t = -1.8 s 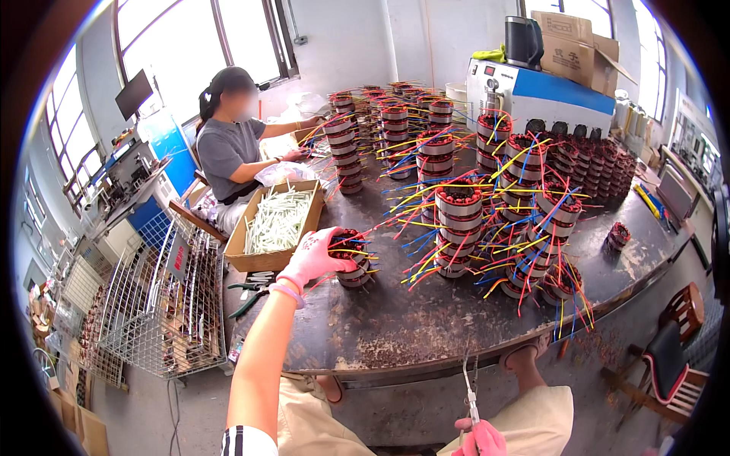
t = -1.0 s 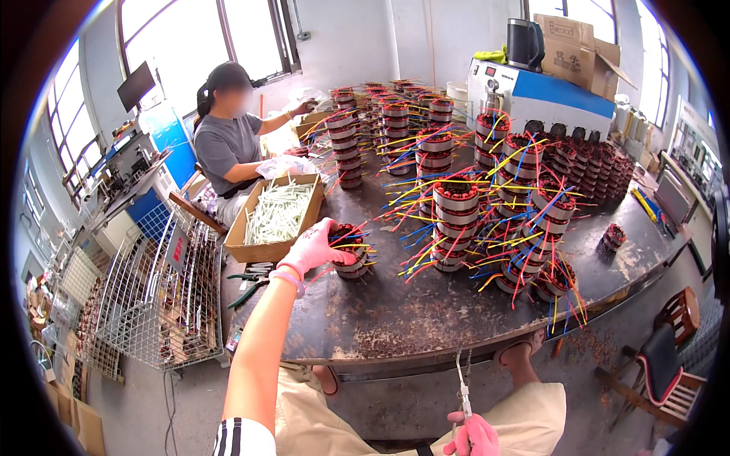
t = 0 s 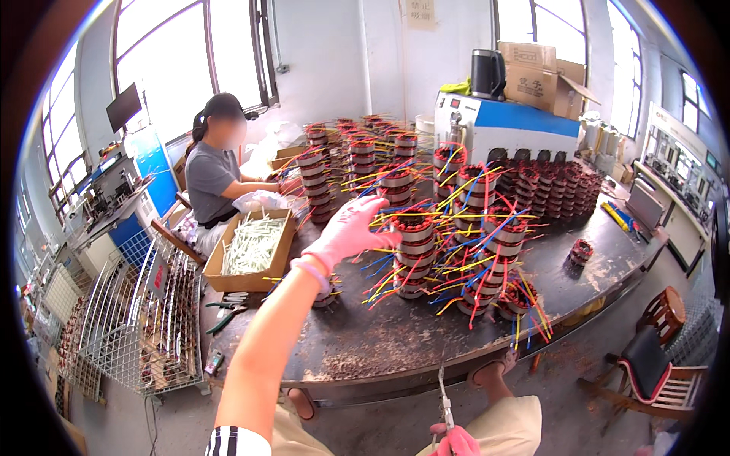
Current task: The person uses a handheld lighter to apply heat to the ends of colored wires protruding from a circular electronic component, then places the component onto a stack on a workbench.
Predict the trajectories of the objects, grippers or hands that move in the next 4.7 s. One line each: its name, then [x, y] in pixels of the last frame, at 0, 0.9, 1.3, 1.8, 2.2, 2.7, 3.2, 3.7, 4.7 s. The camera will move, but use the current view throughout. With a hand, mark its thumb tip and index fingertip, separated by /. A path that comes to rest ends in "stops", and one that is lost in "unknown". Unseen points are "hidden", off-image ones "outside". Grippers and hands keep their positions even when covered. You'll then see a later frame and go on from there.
slim metal gas torch: [447, 410] [402, 417] [391, 420] [390, 421] [388, 420] [388, 420] [391, 420] [373, 424] [369, 423]
round stator with colored wires: [413, 225] [298, 357] [303, 357] [300, 356] [297, 356] [303, 358] [294, 354] [301, 358] [308, 359]
left hand: [399, 240]/[383, 202] [308, 379]/[307, 329] [311, 381]/[310, 330] [309, 375]/[297, 324] [292, 369]/[286, 341] [324, 385]/[321, 338] [328, 397]/[341, 364] [306, 383]/[298, 332] [328, 377]/[305, 331]
right hand: [456, 427]/[433, 427] [413, 435]/[393, 435] [398, 436]/[382, 438] [399, 434]/[383, 438] [396, 434]/[381, 438] [397, 435]/[381, 438] [400, 433]/[385, 440] [382, 438]/[369, 444] [376, 439]/[364, 442]

